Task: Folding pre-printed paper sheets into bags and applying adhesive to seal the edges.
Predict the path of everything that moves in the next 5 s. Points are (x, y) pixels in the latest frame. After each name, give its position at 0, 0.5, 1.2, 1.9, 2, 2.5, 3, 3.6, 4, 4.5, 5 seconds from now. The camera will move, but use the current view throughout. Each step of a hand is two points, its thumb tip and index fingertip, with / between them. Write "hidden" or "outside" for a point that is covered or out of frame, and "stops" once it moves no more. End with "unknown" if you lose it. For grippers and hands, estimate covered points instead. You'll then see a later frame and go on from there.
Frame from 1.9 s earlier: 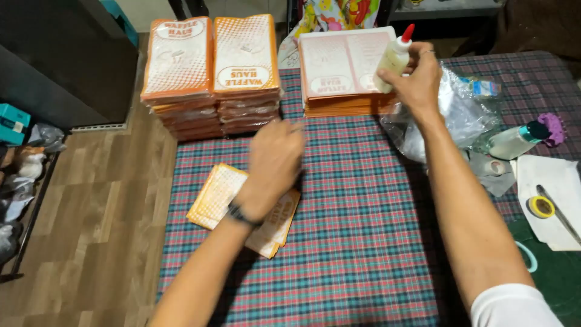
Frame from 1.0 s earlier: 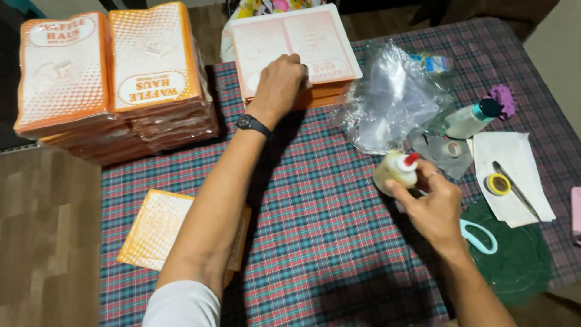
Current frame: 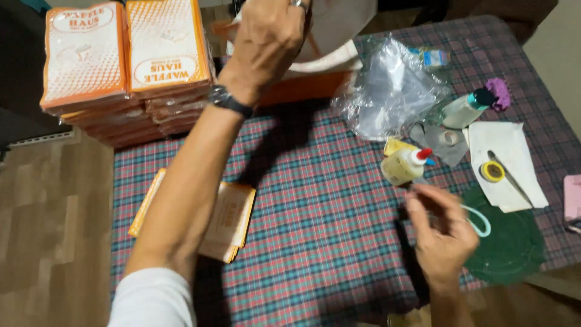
thin bundle of printed paper sheets: (318, 27) (380, 214) (319, 278) (326, 239) (332, 239) (350, 264) (351, 258) (332, 245) (343, 243) (341, 237) (333, 232)
left hand: (293, 8)/(289, 25) (282, 230)/(288, 218) (229, 270)/(277, 250) (265, 283)/(264, 269) (271, 282)/(270, 283) (286, 267)/(281, 262) (285, 275)/(281, 269) (283, 271)/(282, 266) (286, 271)/(280, 265) (284, 268)/(280, 263) (279, 262)/(277, 256)
right hand: (411, 199)/(420, 188) (406, 293)/(412, 226) (318, 316)/(303, 304) (376, 257)/(383, 241) (377, 260)/(387, 257) (355, 257)/(367, 245) (355, 260)/(369, 253) (357, 253)/(371, 239) (361, 254)/(374, 237) (371, 246)/(376, 235) (376, 251)/(384, 244)

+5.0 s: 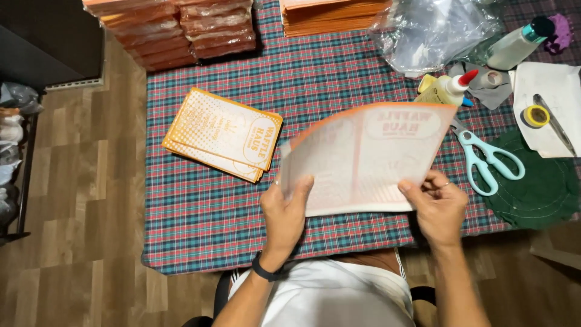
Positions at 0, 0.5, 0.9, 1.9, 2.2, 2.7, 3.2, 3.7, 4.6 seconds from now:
thin bundle of printed paper sheets: (361, 159) (355, 172) stops
left hand: (306, 178)/(305, 173) (355, 223)/(347, 217) (355, 223)/(347, 220) (355, 225)/(347, 219) (353, 224)/(346, 220) (348, 218)/(346, 218) (313, 226)/(309, 220) (306, 229)/(302, 220) (308, 222)/(304, 220)
right hand: (402, 183)/(411, 177) (404, 197)/(407, 190) (404, 197)/(407, 186) (367, 222)/(365, 219) stops

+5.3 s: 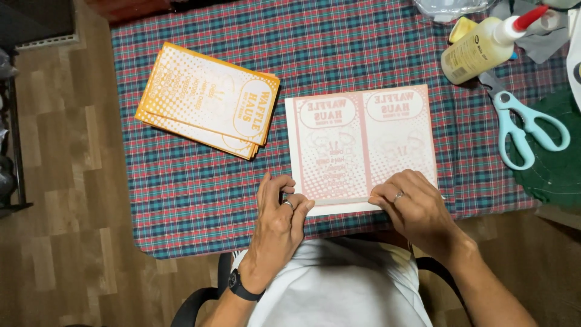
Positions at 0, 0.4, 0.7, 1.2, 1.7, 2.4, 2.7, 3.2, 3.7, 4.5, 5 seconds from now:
small yellow tape roll: outside outside outside outside outside outside outside outside outside (380, 204) (381, 201)
left hand: (308, 201)/(303, 205) (309, 197)/(302, 203) (308, 197)/(300, 204) (307, 197)/(296, 207) (302, 197)/(308, 190) (358, 228)/(361, 197) (371, 240)/(370, 194) (361, 234)/(369, 196) (361, 234)/(363, 197) (358, 227)/(363, 199) (356, 235)/(363, 195)
right hand: (373, 196)/(376, 199) (371, 195)/(375, 194) (371, 194)/(375, 192) (371, 197)/(375, 192) (370, 195)/(377, 192) (400, 193)/(402, 192) (400, 190)/(401, 189) (409, 189)/(422, 179) (491, 162)/(489, 154) (373, 213)/(375, 200) (373, 203)/(378, 192)

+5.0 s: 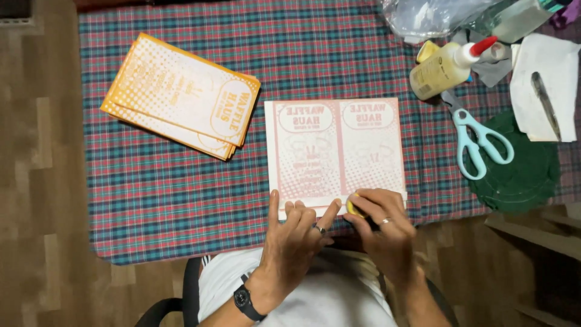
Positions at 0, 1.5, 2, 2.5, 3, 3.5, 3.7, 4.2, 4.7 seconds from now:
printed paper sheet with folded edges: (336, 154) (336, 154) (336, 154) (336, 154) (337, 160) (329, 161) (323, 150) (323, 142) (325, 143)
small yellow tape roll: (355, 207) (288, 210) (310, 205) (232, 201) (236, 203) stops
left hand: (329, 242)/(338, 202) (295, 223)/(286, 208) (315, 218)/(315, 204) (265, 207)/(276, 210) (293, 214)/(287, 224) (301, 209)/(310, 203) (314, 206)/(322, 196) (326, 206)/(329, 193) (358, 210)/(349, 203)
right hand: (347, 209)/(352, 199) (350, 213)/(345, 208) (349, 213)/(346, 207) (348, 213)/(346, 207) (322, 213)/(318, 209) (372, 198)/(363, 204) (376, 185)/(368, 186) (379, 208)/(375, 207) (382, 206)/(379, 203)

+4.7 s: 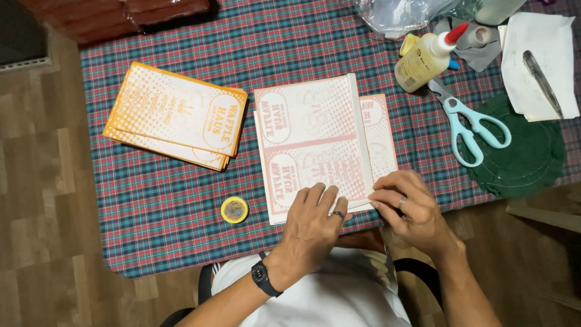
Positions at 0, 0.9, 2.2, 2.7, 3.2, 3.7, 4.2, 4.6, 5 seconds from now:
left hand: (352, 206)/(342, 200) (355, 206)/(350, 198) (352, 193)/(346, 193) (349, 192)/(345, 194) (348, 191)/(345, 194) (347, 198)/(334, 195) (289, 203)/(277, 210) (289, 202)/(273, 210) (287, 202)/(274, 213)
right hand: (375, 200)/(371, 197) (371, 209)/(371, 193) (374, 196)/(375, 198) (376, 191)/(379, 196) (374, 194)/(379, 196) (371, 211)/(362, 203) (345, 224)/(341, 203) stops

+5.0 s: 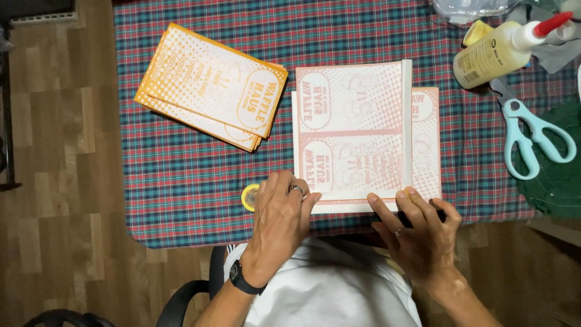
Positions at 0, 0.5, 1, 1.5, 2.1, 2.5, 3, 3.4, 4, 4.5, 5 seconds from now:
small yellow tape roll: (252, 197) (252, 197) (252, 197) (257, 194) (320, 207) hidden hidden hidden (379, 204) (417, 203) (436, 195)
left hand: (318, 192)/(302, 202) (314, 196)/(305, 195) (311, 197)/(302, 198) (299, 199)/(315, 198) (341, 221)/(337, 203) (299, 209)/(303, 193) (300, 204)/(298, 194) (356, 208)/(361, 193) (386, 224)/(382, 218) (356, 223)/(346, 198) (357, 231)/(336, 206)
right hand: (377, 218)/(374, 199) (375, 216)/(373, 199) (376, 220)/(374, 200) (378, 218)/(376, 196) (379, 216)/(376, 200) (378, 216)/(376, 199) (386, 224)/(392, 202) (398, 226)/(409, 195) (382, 230)/(377, 206) (407, 210)/(417, 203) (424, 196)/(438, 188)

